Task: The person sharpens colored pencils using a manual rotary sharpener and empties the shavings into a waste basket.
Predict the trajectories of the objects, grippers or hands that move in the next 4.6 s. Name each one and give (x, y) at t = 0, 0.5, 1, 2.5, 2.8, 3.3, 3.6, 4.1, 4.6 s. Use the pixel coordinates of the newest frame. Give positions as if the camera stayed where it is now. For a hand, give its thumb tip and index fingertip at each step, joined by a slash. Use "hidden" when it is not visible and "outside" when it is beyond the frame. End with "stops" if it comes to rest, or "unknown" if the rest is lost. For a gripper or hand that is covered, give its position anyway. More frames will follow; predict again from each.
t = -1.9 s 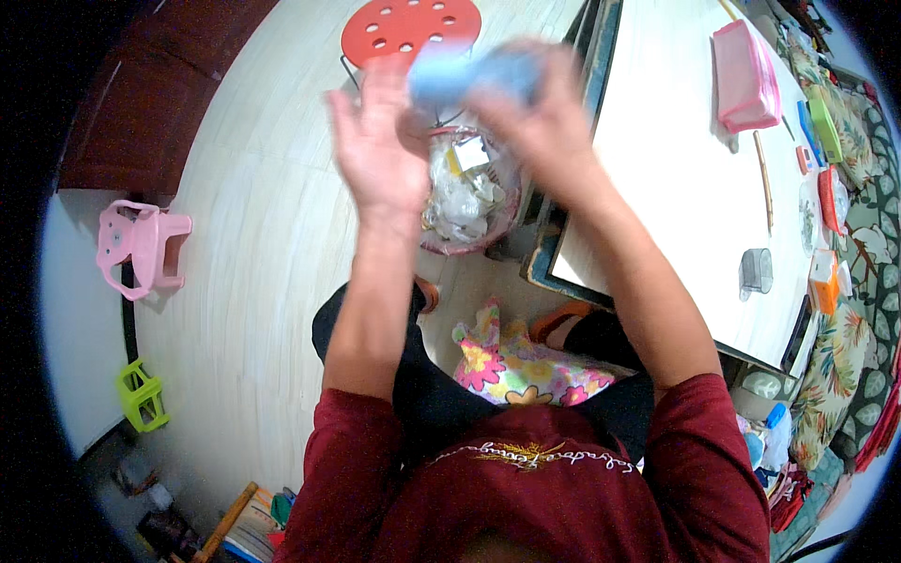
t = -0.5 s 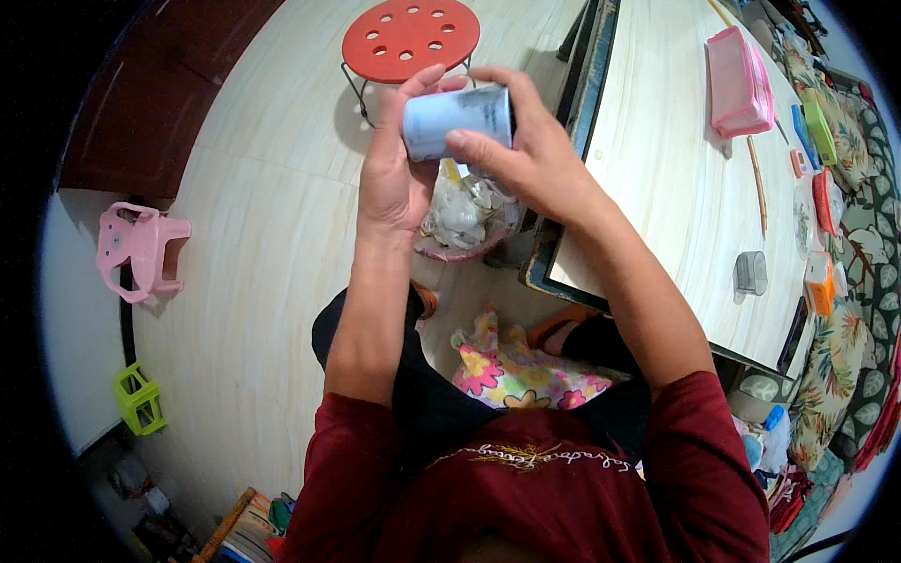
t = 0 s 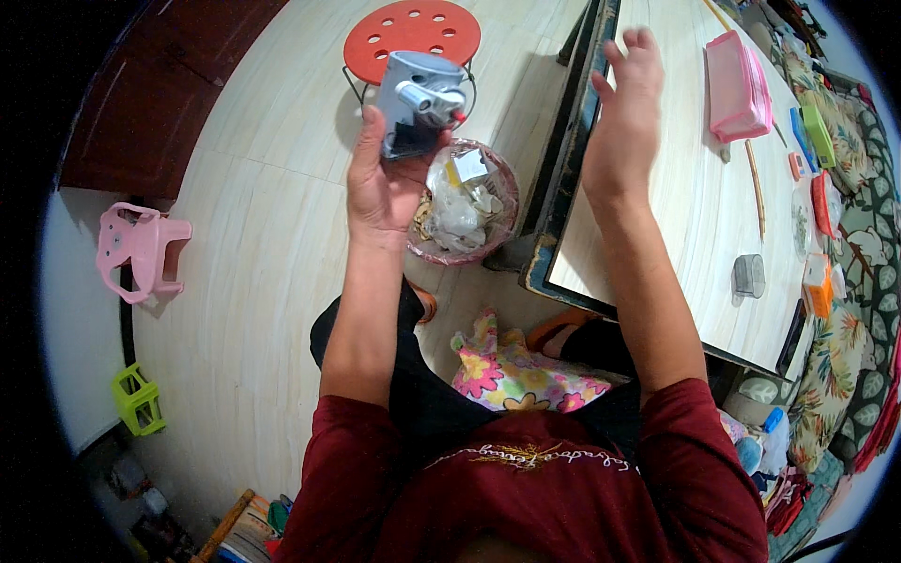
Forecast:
light blue rotary pencil sharpener: (420, 103) (452, 131) (463, 144) (446, 172) (439, 178) (428, 185) (423, 187) (428, 185) (447, 192)
left hand: (364, 112)/(413, 92) (392, 113)/(459, 119) (409, 125)/(480, 144) (405, 155)/(462, 165) (402, 162)/(456, 173) (392, 173)/(445, 176) (388, 177)/(451, 184) (395, 172)/(460, 185) (399, 167)/(466, 164)
right hand: (596, 49)/(565, 34) (577, 53)/(530, 36) (506, 78)/(479, 125) (519, 78)/(475, 98) (514, 78)/(476, 99) (516, 78)/(478, 99) (515, 80)/(478, 99) (523, 76)/(487, 90) (486, 118)/(460, 116)

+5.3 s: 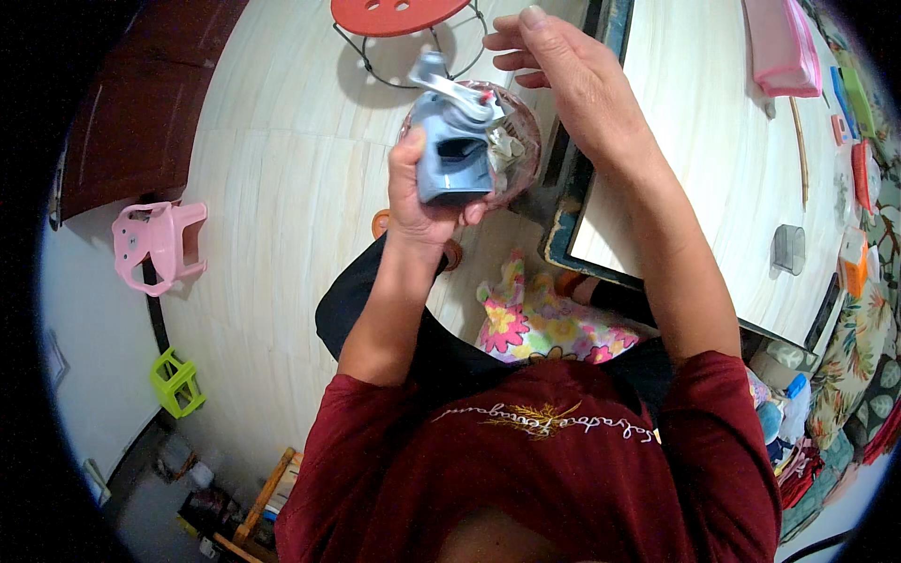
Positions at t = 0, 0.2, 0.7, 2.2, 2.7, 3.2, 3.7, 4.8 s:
light blue rotary pencil sharpener: (453, 146) (471, 132) (431, 119) (366, 81) (350, 96) (339, 93) (465, 103) (698, 373)
clear plastic shavings drawer: (788, 248) (788, 248) (788, 248) (697, 206) (482, 115) (538, 105) (724, 179) (724, 179)
left hand: (412, 123)/(474, 116) (488, 161)/(459, 111) (461, 136)/(415, 91) (369, 90)/(355, 63) (340, 86)/(357, 73) (310, 94)/(344, 71) (464, 126)/(452, 69) (695, 386)/(687, 290)
right hand: (524, 25)/(499, 25) outside (432, 116)/(454, 39) (669, 218)/(715, 176) (481, 128)/(483, 94) (542, 143)/(536, 52) (718, 219)/(761, 185) (711, 398)/(751, 391)

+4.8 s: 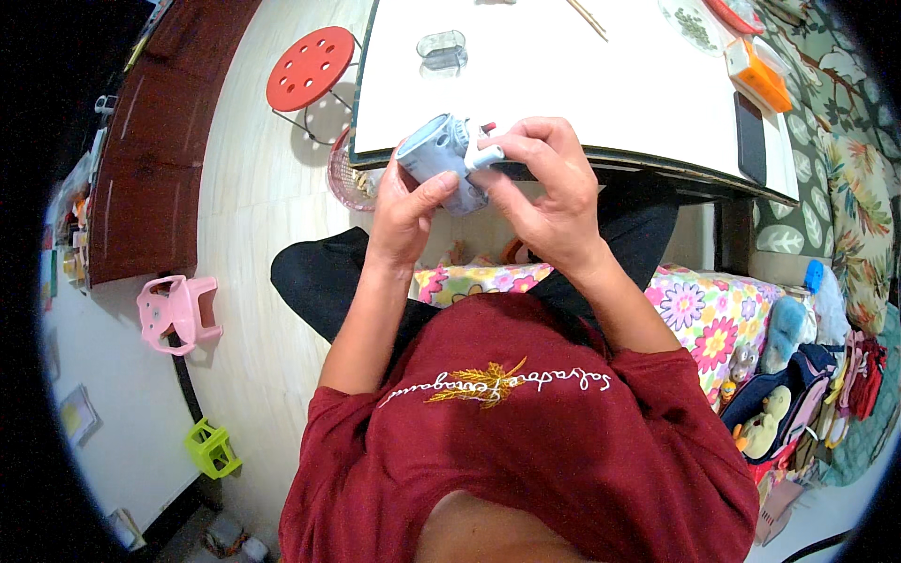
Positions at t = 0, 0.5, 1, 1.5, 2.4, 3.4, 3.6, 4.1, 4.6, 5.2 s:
light blue rotary pencil sharpener: (443, 163) (437, 191) (439, 184) (432, 211) (428, 233) (416, 234) (419, 234) (429, 227) (423, 225) (418, 223)
left hand: (449, 175)/(437, 130) (423, 209)/(446, 153) (410, 206)/(449, 152) (392, 208)/(451, 161) (396, 213)/(451, 187) (365, 216)/(450, 193) (370, 218)/(450, 195) (402, 214)/(435, 187) (409, 215)/(423, 196) (419, 221)/(415, 191)
right hand: (483, 181)/(492, 138) (455, 229)/(443, 197) (434, 255)/(408, 229) (466, 256)/(463, 238) (466, 227)/(464, 217) (461, 229)/(456, 214) (458, 232)/(452, 218) (445, 254)/(458, 213) (463, 225)/(471, 216) (463, 217)/(466, 211)

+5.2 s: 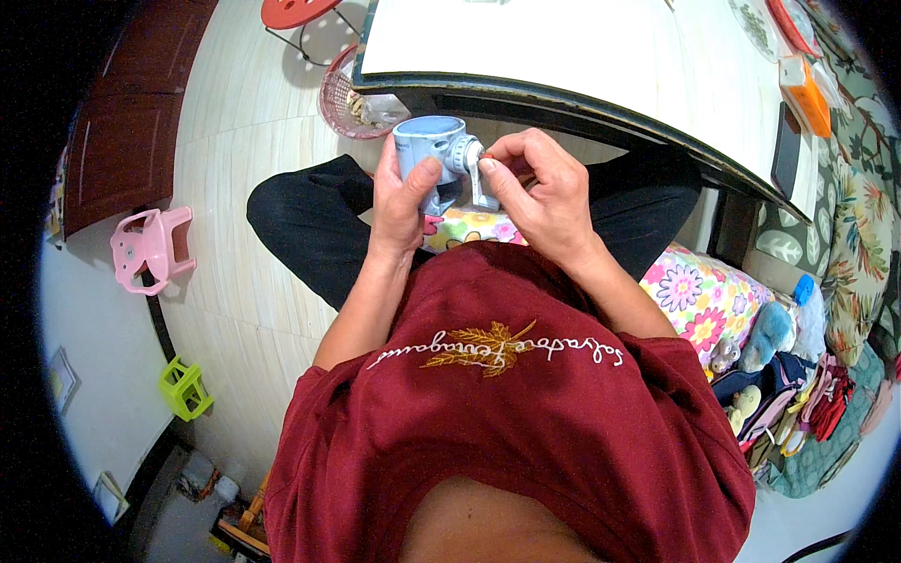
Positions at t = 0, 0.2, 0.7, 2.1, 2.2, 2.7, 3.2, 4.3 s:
light blue rotary pencil sharpener: (432, 163) (427, 161) (424, 160) (462, 176) (462, 175) (462, 172) (458, 181) (411, 172)
left hand: (436, 163)/(430, 124) (443, 175)/(424, 126) (456, 187)/(417, 124) (485, 220)/(445, 116) (486, 221)/(443, 115) (475, 206)/(445, 136) (462, 209)/(444, 157) (388, 171)/(403, 146)
right hand: (488, 164)/(493, 157) (491, 162)/(494, 156) (488, 165)/(496, 155) (485, 172)/(481, 132) (492, 169)/(484, 129) (514, 178)/(481, 115) (494, 189)/(469, 136) (477, 166)/(465, 150)

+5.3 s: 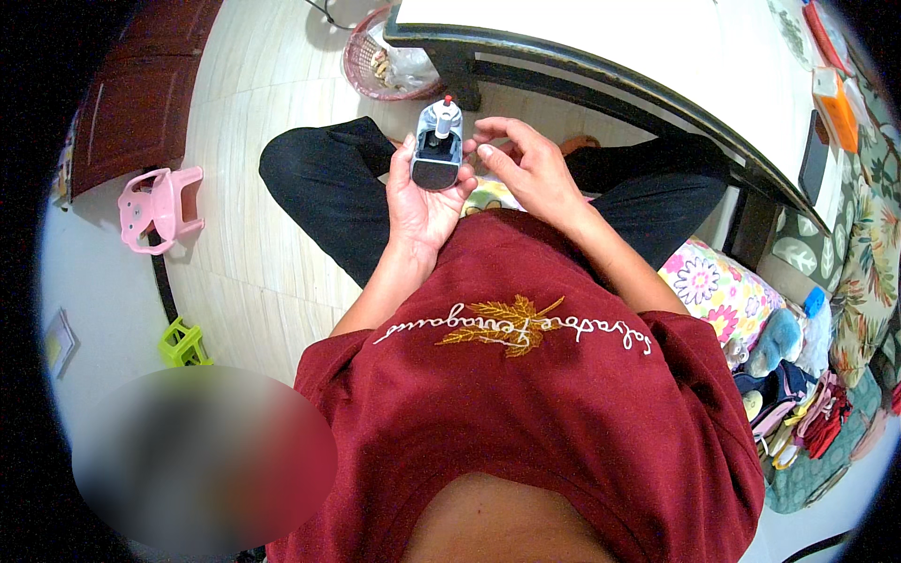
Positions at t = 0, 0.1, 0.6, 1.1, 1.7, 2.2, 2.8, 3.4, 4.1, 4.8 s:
light blue rotary pencil sharpener: (439, 145) (439, 145) (454, 150) (450, 150) (444, 152) (457, 154) (465, 154) (464, 149) stops
left hand: (404, 139)/(446, 128) (406, 138)/(448, 130) (429, 138)/(459, 132) (423, 146)/(458, 134) (411, 151)/(459, 134) (441, 167)/(464, 119) (458, 176)/(468, 112) (459, 170)/(465, 113) (461, 170)/(458, 110) (467, 165)/(452, 105)
right hand: (484, 151)/(481, 126) (484, 151)/(481, 128) (483, 149)/(478, 134) (480, 155)/(475, 132) (481, 158)/(478, 137) (493, 148)/(491, 130) (476, 177)/(496, 174) (463, 196)/(498, 185) (483, 181)/(512, 174) (496, 161)/(510, 149)

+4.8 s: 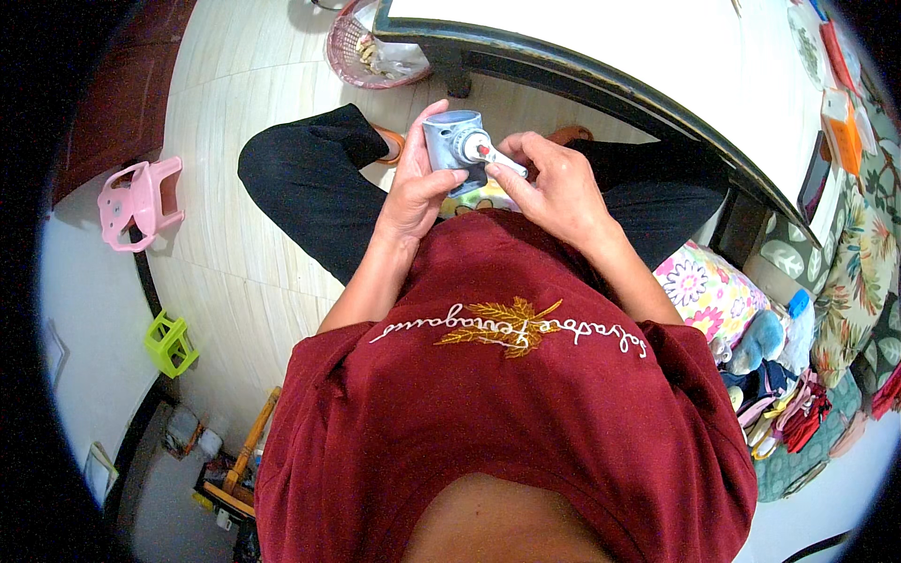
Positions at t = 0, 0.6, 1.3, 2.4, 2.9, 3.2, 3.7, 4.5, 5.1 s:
light blue rotary pencil sharpener: (458, 151) (461, 148) (464, 149) (468, 154) (469, 155) (469, 156) (471, 158) (470, 163) (405, 86)
left hand: (462, 174)/(447, 104) (467, 173)/(452, 102) (462, 154)/(463, 111) (446, 131)/(482, 136) (446, 130)/(484, 137) (447, 130)/(483, 138) (449, 131)/(486, 138) (443, 142)/(479, 144) (362, 102)/(402, 51)
right hand: (494, 171)/(509, 157) (497, 176)/(510, 164) (500, 162)/(514, 155) (514, 143)/(522, 134) (519, 136)/(529, 127) (519, 135)/(529, 124) (520, 133)/(529, 119) (520, 138)/(532, 114) outside

